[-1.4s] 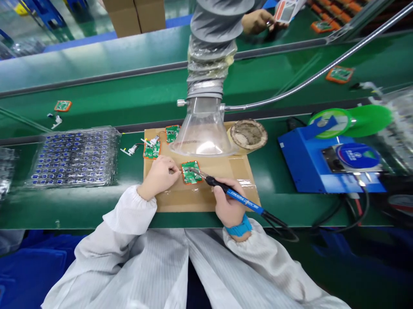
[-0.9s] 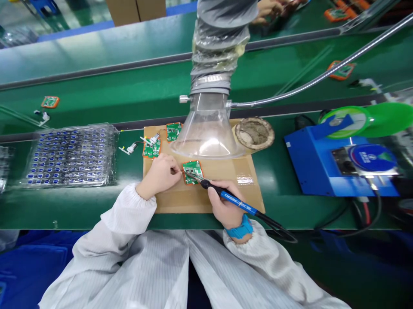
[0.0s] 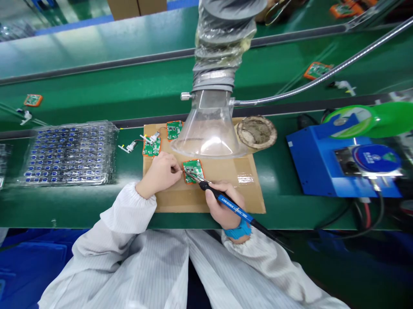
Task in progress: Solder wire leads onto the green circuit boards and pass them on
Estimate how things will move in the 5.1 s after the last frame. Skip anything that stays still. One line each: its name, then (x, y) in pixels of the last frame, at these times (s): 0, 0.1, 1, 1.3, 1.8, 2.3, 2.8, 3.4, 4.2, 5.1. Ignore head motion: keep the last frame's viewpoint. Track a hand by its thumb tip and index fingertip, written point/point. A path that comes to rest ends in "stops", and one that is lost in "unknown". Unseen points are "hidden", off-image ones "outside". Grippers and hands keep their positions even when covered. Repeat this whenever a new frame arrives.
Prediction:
blue and black soldering iron: (224, 199) (223, 200) (290, 185) (275, 191) (270, 192) (265, 196) (206, 201) (204, 202) (220, 197) (229, 195)
green circuit board in orange housing: (193, 172) (193, 172) (193, 172) (188, 181) (55, 97) stops
green circuit board in orange housing: (152, 146) (152, 146) (152, 146) (152, 146) (152, 146) (169, 178) (190, 183) (194, 182) (198, 182) (199, 180)
small blue component with leads: hidden hidden hidden hidden hidden hidden hidden hidden (178, 195) (177, 177)
left hand: (179, 170)/(178, 176) (179, 171)/(178, 176) (179, 173)/(178, 176) (177, 179)/(171, 181) (134, 141)/(135, 130) (164, 176)/(154, 176) (96, 152)/(100, 153) (68, 152)/(66, 155) (189, 186)/(179, 185) (187, 179)/(185, 185)
right hand: (206, 190)/(208, 189) (206, 190)/(207, 189) (273, 174)/(277, 169) (260, 180)/(266, 172) (255, 183)/(260, 175) (246, 186)/(253, 179) (193, 199)/(192, 182) (194, 201)/(190, 189) (204, 193)/(207, 180) (209, 185)/(216, 177)

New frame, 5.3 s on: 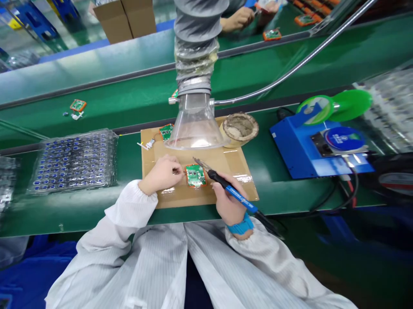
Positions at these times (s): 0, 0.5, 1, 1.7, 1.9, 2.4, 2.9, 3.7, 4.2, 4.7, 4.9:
blue and black soldering iron: (229, 188) (228, 199) (226, 201) (225, 201) (226, 202) (233, 196) (266, 167) (251, 189) (249, 189) (246, 191) (222, 187)
green circuit board in orange housing: (196, 175) (196, 175) (196, 175) (196, 175) (196, 175) (196, 175) (196, 175) (80, 110) stops
green circuit board in orange housing: (254, 60) (254, 60) (254, 60) (254, 60) (254, 60) (254, 60) (254, 60) (254, 60) (113, 90) (143, 166) (181, 180)
left hand: (182, 173)/(180, 179) (182, 175)/(181, 180) (182, 174)/(181, 179) (182, 175)/(181, 179) (182, 175)/(180, 179) (182, 175)/(179, 179) (181, 178)/(179, 181) (124, 108)/(120, 108) (123, 105)/(121, 109) (144, 157)/(136, 157) (172, 172)/(167, 169)
right hand: (215, 182)/(216, 175) (212, 193)/(212, 188) (209, 193)/(211, 190) (209, 194)/(210, 190) (209, 194)/(210, 190) (217, 191)/(218, 187) (256, 156)/(262, 147) (234, 178)/(238, 171) (232, 179)/(236, 172) (230, 179)/(233, 173) (208, 182)/(211, 171)

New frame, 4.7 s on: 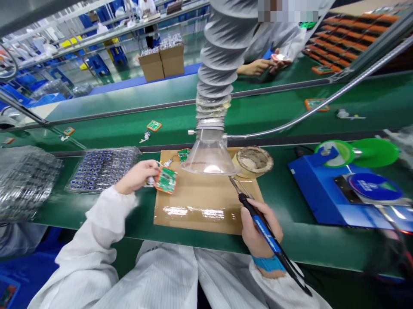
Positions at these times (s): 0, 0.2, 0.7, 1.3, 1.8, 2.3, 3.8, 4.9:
blue and black soldering iron: (259, 223) (234, 215) (209, 218) (211, 215) (221, 215) (226, 214) (234, 221) (230, 225)
green circuit board in orange housing: (166, 179) (195, 199) (195, 199) (198, 196) (200, 198) stops
small blue component with leads: hidden hidden hidden (101, 157) (186, 207) (188, 210) (185, 191) (185, 192)
left hand: (163, 173)/(156, 171) (186, 191)/(181, 187) (103, 162)/(107, 160) (105, 158)/(107, 159) (190, 198)/(186, 199) (202, 210)/(200, 214) (190, 193)/(187, 199) (190, 194)/(188, 199)
right hand: (243, 208)/(246, 202) (219, 206)/(224, 196) (199, 216)/(199, 202) (199, 213)/(201, 198) (207, 213)/(212, 199) (205, 207)/(211, 199) (219, 212)/(219, 210) (215, 214)/(216, 213)

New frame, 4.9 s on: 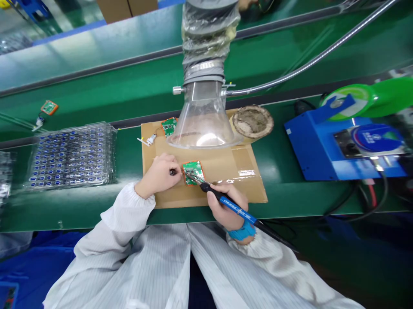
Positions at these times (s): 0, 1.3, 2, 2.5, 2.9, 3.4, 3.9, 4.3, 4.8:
blue and black soldering iron: (226, 201) (237, 198) (276, 186) (259, 188) (255, 187) (252, 187) (241, 185) (210, 191) (211, 193)
green circuit board in orange housing: (193, 173) (193, 173) (191, 175) (135, 123) (40, 116) stops
green circuit board in orange housing: (300, 39) (300, 39) (300, 39) (300, 39) (300, 39) (140, 64) (182, 184) (188, 180) (186, 183)
left hand: (179, 173)/(177, 179) (179, 173)/(177, 179) (175, 176)/(171, 177) (123, 118)/(117, 122) (152, 102)/(151, 99) (144, 101)/(139, 101) (175, 175)/(165, 177) (96, 152)/(101, 150) (75, 147)/(73, 146)
right hand: (209, 191)/(210, 191) (220, 190)/(221, 187) (258, 175)/(266, 165) (240, 180)/(244, 171) (237, 180)/(239, 172) (237, 180)/(238, 172) (223, 180)/(225, 171) (196, 190)/(195, 176) (196, 190)/(196, 176)

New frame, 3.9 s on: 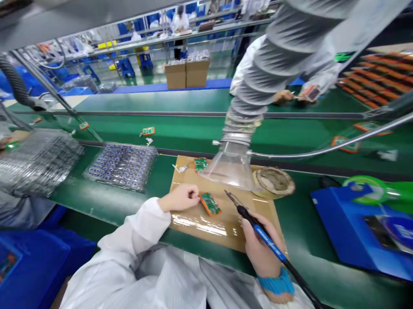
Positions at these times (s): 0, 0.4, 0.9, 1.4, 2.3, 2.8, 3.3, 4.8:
blue and black soldering iron: (259, 230) (227, 228) (228, 229) (220, 226) (243, 225) (247, 226) (251, 229) (258, 244)
green circuit board in orange housing: (210, 203) (209, 208) (207, 208) (214, 202) (227, 207) (227, 204) (225, 207) (223, 208)
small blue component with leads: hidden hidden hidden (126, 153) (168, 185) (203, 212) (201, 204) (203, 195)
left hand: (198, 201)/(190, 199) (142, 163)/(145, 162) (127, 154)/(126, 153) (129, 155)/(128, 156) (222, 220)/(215, 221) (221, 216)/(218, 218) (210, 203)/(210, 207) (208, 206)/(208, 211)
right hand: (243, 218)/(245, 213) (214, 222)/(214, 209) (215, 220)/(216, 208) (212, 221)/(211, 207) (223, 216)/(229, 205) (226, 213)/(232, 208) (230, 214)/(237, 209) (238, 231)/(242, 229)

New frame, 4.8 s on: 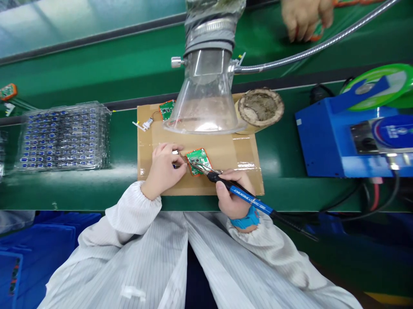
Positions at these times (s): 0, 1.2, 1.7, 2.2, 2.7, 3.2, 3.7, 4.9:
blue and black soldering iron: (236, 190) (237, 191) (250, 191) (256, 186) (261, 182) (260, 185) (256, 182) (214, 176)
green circuit board in orange housing: (199, 161) (199, 161) (199, 161) (198, 162) (190, 160) (123, 97) (85, 88) (85, 88)
green circuit board in orange housing: outside outside outside outside outside outside (109, 54) (194, 160)
small blue component with leads: (176, 153) (175, 153) (175, 152) (176, 154) (169, 165) hidden hidden hidden
left hand: (183, 163)/(183, 170) (183, 163)/(183, 170) (182, 164)/(182, 170) (182, 163)/(182, 169) (173, 163)/(171, 167) (106, 96)/(106, 98) (135, 87)/(133, 79) (90, 151)/(94, 147)
right hand: (215, 182)/(219, 179) (216, 182)/(219, 179) (229, 180)/(231, 177) unknown

